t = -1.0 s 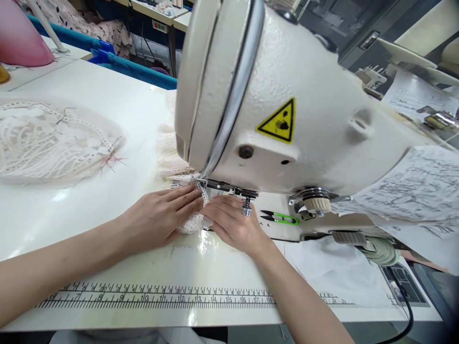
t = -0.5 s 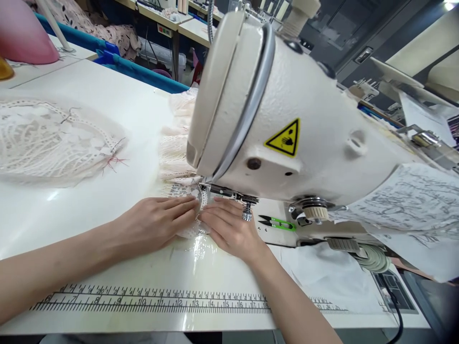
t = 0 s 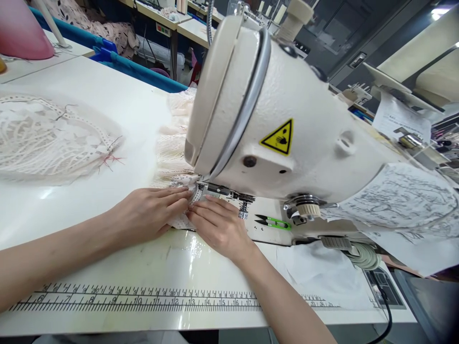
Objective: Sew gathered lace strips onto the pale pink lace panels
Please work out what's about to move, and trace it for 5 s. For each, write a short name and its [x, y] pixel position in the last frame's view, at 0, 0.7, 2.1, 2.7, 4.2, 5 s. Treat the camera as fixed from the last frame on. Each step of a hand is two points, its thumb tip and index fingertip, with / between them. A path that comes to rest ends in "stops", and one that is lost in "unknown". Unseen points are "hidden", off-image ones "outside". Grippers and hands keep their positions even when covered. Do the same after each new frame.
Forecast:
pale pink lace panel: [186, 206] [186, 205] [186, 201] [183, 200] [185, 202] [189, 197]
left hand: [167, 210]/[188, 205] [173, 210]/[194, 198] [170, 206]/[195, 201] [174, 203]/[195, 201] [182, 209]/[196, 197] [185, 209]/[200, 197]
right hand: [195, 212]/[187, 219] [199, 211]/[191, 210] [201, 203]/[192, 204] [192, 206]/[189, 210] [201, 207]/[193, 210] [209, 202]/[202, 203]

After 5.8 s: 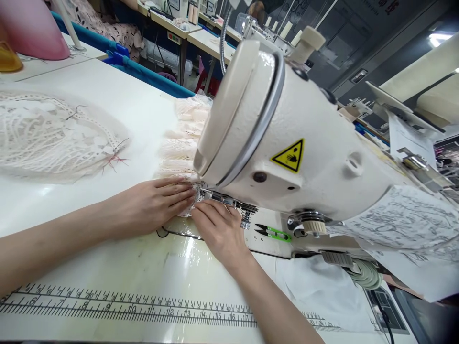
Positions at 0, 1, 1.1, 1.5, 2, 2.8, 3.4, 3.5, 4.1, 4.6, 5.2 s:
pale pink lace panel: [186, 197] [185, 195] [186, 194] [186, 195] [187, 194] [184, 190] [181, 182] [181, 181] [180, 177] [187, 174] [185, 180]
left hand: [176, 206]/[196, 205] [178, 209]/[197, 204] [178, 209]/[197, 203] [181, 210]/[196, 200] [186, 214]/[195, 200] [184, 212]/[198, 205] [187, 212]/[198, 201] [189, 212]/[198, 200] [190, 208]/[198, 194] [190, 162]/[200, 150] [67, 133]/[67, 131]
right hand: [199, 210]/[193, 215] [196, 211]/[189, 214] [194, 212]/[189, 214] [192, 219]/[193, 212] [200, 214]/[200, 209] [201, 211]/[203, 204] [197, 213]/[198, 203] [195, 213]/[198, 202] [209, 207]/[207, 206] [220, 206]/[218, 213] [218, 206]/[212, 205]

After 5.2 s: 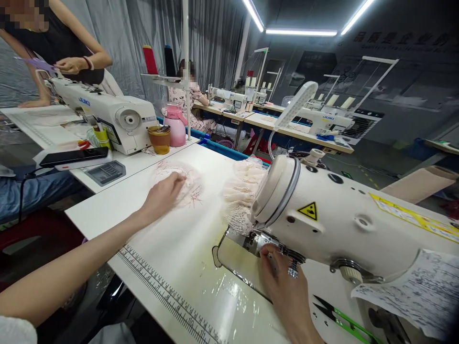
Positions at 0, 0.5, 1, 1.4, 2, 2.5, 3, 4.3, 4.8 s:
pale pink lace panel: [178, 183] [214, 280] [213, 280] [214, 268] [217, 264] [220, 249] [229, 242] [233, 247] [236, 250]
left hand: [187, 183]/[185, 182] [230, 296]/[244, 279] [242, 267]/[249, 251] [243, 258]/[249, 248] [244, 256]/[251, 246] [235, 265]/[246, 253] unknown
right hand: [267, 253]/[261, 252] [261, 263]/[247, 255] [259, 263]/[247, 259] [255, 266]/[247, 247] [258, 265]/[246, 249] [259, 261]/[246, 252] [248, 263]/[240, 261] [250, 259]/[242, 262] [255, 258]/[249, 261]

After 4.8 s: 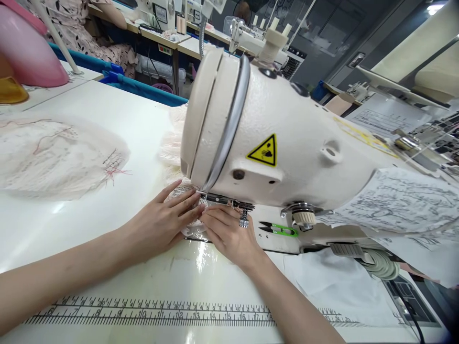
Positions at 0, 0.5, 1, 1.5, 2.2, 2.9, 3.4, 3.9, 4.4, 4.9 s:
left hand: [188, 222]/[203, 208] [181, 220]/[200, 212] [174, 218]/[198, 208] [183, 222]/[197, 206] [186, 222]/[198, 205] [188, 219]/[201, 204] [180, 214]/[194, 217] [179, 221]/[182, 224] [181, 228]/[201, 211] [177, 228]/[201, 211]
right hand: [207, 217]/[202, 221] [202, 217]/[194, 221] [198, 217]/[189, 222] [201, 217]/[193, 220] [208, 214]/[200, 215] [210, 210]/[202, 210] [209, 211]/[198, 213] [187, 227]/[186, 233] [185, 229]/[181, 239] [185, 232]/[182, 239]

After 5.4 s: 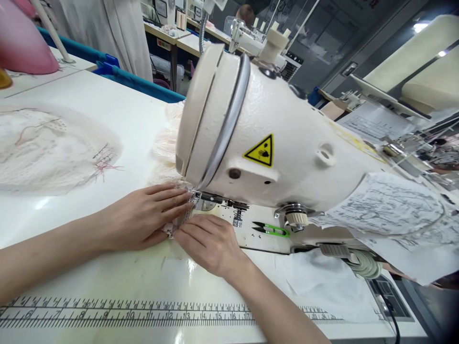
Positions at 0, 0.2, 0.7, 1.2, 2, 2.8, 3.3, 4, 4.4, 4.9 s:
pale pink lace panel: [175, 206] [176, 206] [179, 207] [181, 206] [178, 197] [174, 193] [173, 187] [171, 184] [171, 181] [172, 179]
left hand: [173, 225]/[196, 206] [175, 227]/[196, 206] [179, 225]/[196, 206] [181, 225]/[197, 206] [173, 213]/[183, 211] [174, 212]/[190, 202] [177, 214]/[195, 203] [176, 211]/[194, 202] [179, 212]/[194, 201] [183, 212]/[192, 200]
right hand: [182, 228]/[177, 235] [187, 225]/[181, 233] [199, 221]/[189, 228] [204, 215]/[198, 218] [188, 226]/[187, 223] [194, 219]/[195, 210] [198, 215]/[198, 204] [195, 214]/[196, 205] [193, 216]/[194, 205] [192, 215]/[196, 203]

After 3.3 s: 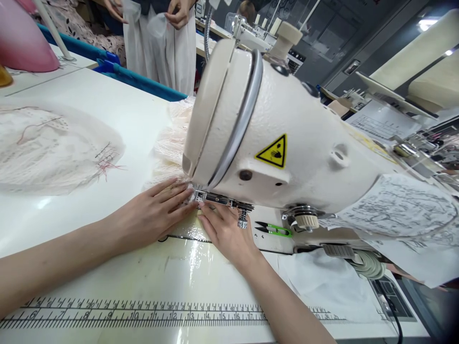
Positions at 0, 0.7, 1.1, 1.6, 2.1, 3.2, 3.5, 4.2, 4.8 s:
pale pink lace panel: [176, 187] [174, 184] [174, 182] [176, 179] [171, 176] [176, 172] stops
pale pink lace panel: [56, 149] [56, 149] [56, 149] [56, 149] [56, 149] [48, 151] [40, 146] outside [145, 246]
left hand: [180, 214]/[197, 203] [179, 211]/[196, 202] [182, 213]/[196, 201] [186, 213]/[195, 199] [186, 210]/[192, 191] [65, 154]/[77, 165] [60, 152]/[67, 164] unknown
right hand: [201, 215]/[200, 204] [198, 214]/[199, 205] [196, 216]/[197, 204] [195, 215]/[199, 203] [211, 208]/[211, 204] [213, 209]/[211, 208] [213, 209]/[211, 207] [213, 213]/[211, 206] [218, 206]/[210, 200]

